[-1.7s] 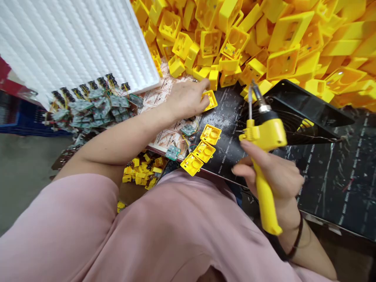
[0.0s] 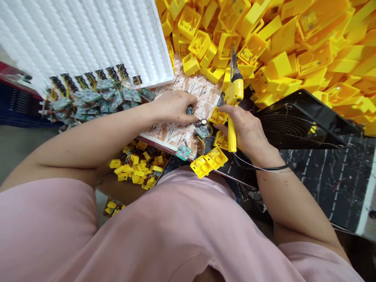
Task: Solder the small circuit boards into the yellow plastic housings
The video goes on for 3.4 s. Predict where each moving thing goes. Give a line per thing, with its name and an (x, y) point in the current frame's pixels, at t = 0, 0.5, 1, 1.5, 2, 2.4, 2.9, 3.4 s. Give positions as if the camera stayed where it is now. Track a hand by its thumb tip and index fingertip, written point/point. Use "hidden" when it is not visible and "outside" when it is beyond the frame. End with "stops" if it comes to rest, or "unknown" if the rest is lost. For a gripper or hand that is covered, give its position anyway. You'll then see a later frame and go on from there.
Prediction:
yellow soldering gun: (234, 94) (253, 115) (283, 155) (264, 154) (249, 153) (259, 154) (261, 152) (255, 150)
yellow plastic housing: (222, 141) (225, 152) stops
yellow plastic housing: (219, 116) (220, 127) stops
left hand: (194, 117)/(192, 111) (203, 114)/(204, 113) (207, 111)/(208, 112) (209, 124)/(205, 125) (209, 124)/(205, 125) (209, 124)/(205, 125) (213, 119)/(212, 122) (214, 118)/(213, 121)
right hand: (217, 124)/(216, 110) (228, 138)/(228, 130) (287, 172)/(309, 147) (259, 166)/(290, 150) (243, 163)/(256, 166) (255, 166)/(259, 168) (252, 163)/(286, 146) (245, 160)/(263, 163)

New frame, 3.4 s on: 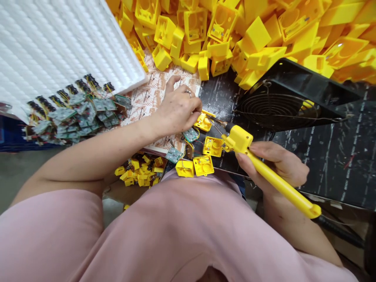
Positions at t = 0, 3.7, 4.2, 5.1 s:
yellow soldering gun: (240, 141) (288, 150) (232, 100) (230, 127)
yellow plastic housing: hidden (199, 122) (177, 128) (186, 140)
yellow plastic housing: hidden (230, 85) (208, 121) (212, 148)
yellow plastic housing: hidden (203, 111) (200, 121) (200, 121)
left hand: (197, 111)/(198, 115) (194, 124)/(198, 97) (179, 137)/(182, 113) (182, 147)/(185, 130)
right hand: (233, 153)/(248, 154) (256, 166)/(305, 144) (204, 132)/(206, 115) (207, 155)/(209, 139)

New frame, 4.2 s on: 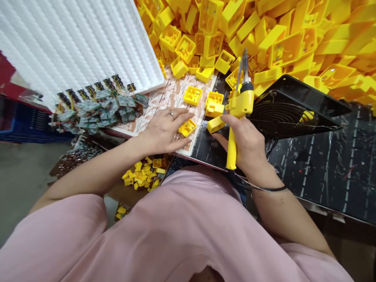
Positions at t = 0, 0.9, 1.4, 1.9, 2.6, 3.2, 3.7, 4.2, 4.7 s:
yellow soldering gun: (240, 105) (237, 129) (253, 135) (234, 129) (227, 125) (268, 149) (255, 162) (229, 167) (234, 167)
yellow plastic housing: (187, 128) (194, 140) (203, 142) stops
yellow plastic housing: (216, 124) (218, 149) stops
small wired circuit board: hidden hidden hidden (132, 61) (176, 142) hidden hidden hidden hidden
left hand: (188, 136)/(192, 115) (190, 147)/(193, 131) (140, 91)/(146, 93) (135, 47)/(128, 53) (176, 130)/(188, 133) (185, 128)/(185, 128) (190, 141)/(191, 143) stops
right hand: (212, 132)/(216, 117) (213, 155)/(217, 139) (223, 152)/(233, 138) (213, 150)/(214, 138) (203, 148)/(205, 134) (262, 165)/(306, 139) (256, 167)/(274, 153) (228, 178)/(234, 180) (240, 180)/(242, 183)

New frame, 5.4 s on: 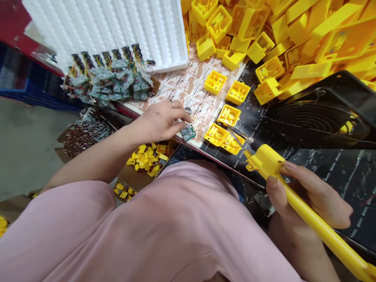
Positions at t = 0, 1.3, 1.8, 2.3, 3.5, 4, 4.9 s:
yellow soldering gun: hidden (251, 162) (252, 163) (253, 164) hidden (282, 142) (247, 116)
yellow plastic housing: (233, 143) (233, 143) (233, 143) (233, 143) (233, 143) (233, 143) (224, 137)
small wired circuit board: (187, 132) hidden hidden hidden hidden (195, 129) (195, 129)
left hand: (185, 122)/(190, 124) (209, 123)/(207, 126) (209, 123)/(205, 127) (209, 122)/(207, 125) (209, 123)/(208, 126) (173, 67)/(170, 56) (228, 77)/(223, 76)

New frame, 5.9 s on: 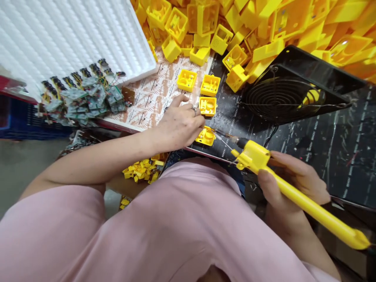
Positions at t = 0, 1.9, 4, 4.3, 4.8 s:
yellow soldering gun: (254, 157) (247, 163) (258, 126) (234, 74) (234, 88)
yellow plastic housing: (195, 132) (195, 132) (136, 151) hidden hidden
yellow plastic housing: (206, 136) (206, 136) (156, 152) hidden hidden
yellow plastic housing: (210, 85) (210, 85) (210, 85) (210, 85) (193, 102)
yellow plastic housing: (187, 80) (187, 80) (187, 80) (192, 81) (183, 99)
left hand: (200, 123)/(195, 128) (194, 129)/(194, 133) (168, 147)/(173, 129) (202, 92)/(213, 70) (183, 104)/(199, 94)
right hand: (254, 165)/(265, 151) (248, 172)/(257, 169) (232, 147)/(234, 134) (203, 120)/(210, 95) (201, 130)/(209, 104)

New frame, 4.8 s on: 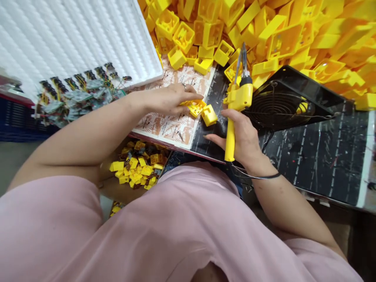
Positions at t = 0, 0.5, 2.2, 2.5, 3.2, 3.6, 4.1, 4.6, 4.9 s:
yellow soldering gun: (239, 98) (252, 121) (219, 107) (212, 112) (222, 139) (227, 155) (240, 151) (240, 149) (237, 149)
yellow plastic housing: (209, 115) (223, 132) hidden hidden hidden (233, 135) stops
yellow plastic housing: (198, 108) (202, 138) (212, 133) (206, 134) (216, 133) stops
yellow plastic housing: (188, 104) (193, 124) (198, 131) stops
small wired circuit board: hidden hidden (98, 55) (159, 112) hidden hidden hidden (178, 135) hidden
left hand: (188, 110)/(202, 100) (195, 129)/(211, 113) (90, 17)/(88, 29) (175, 103)/(169, 103) (185, 132)/(184, 135) (187, 132)/(183, 134) (187, 132)/(183, 133) (185, 123)/(186, 126) (191, 123)/(193, 124)
right hand: (207, 134)/(216, 111) (221, 149)/(227, 131) (199, 141)/(201, 119) (201, 135)/(200, 127) unknown

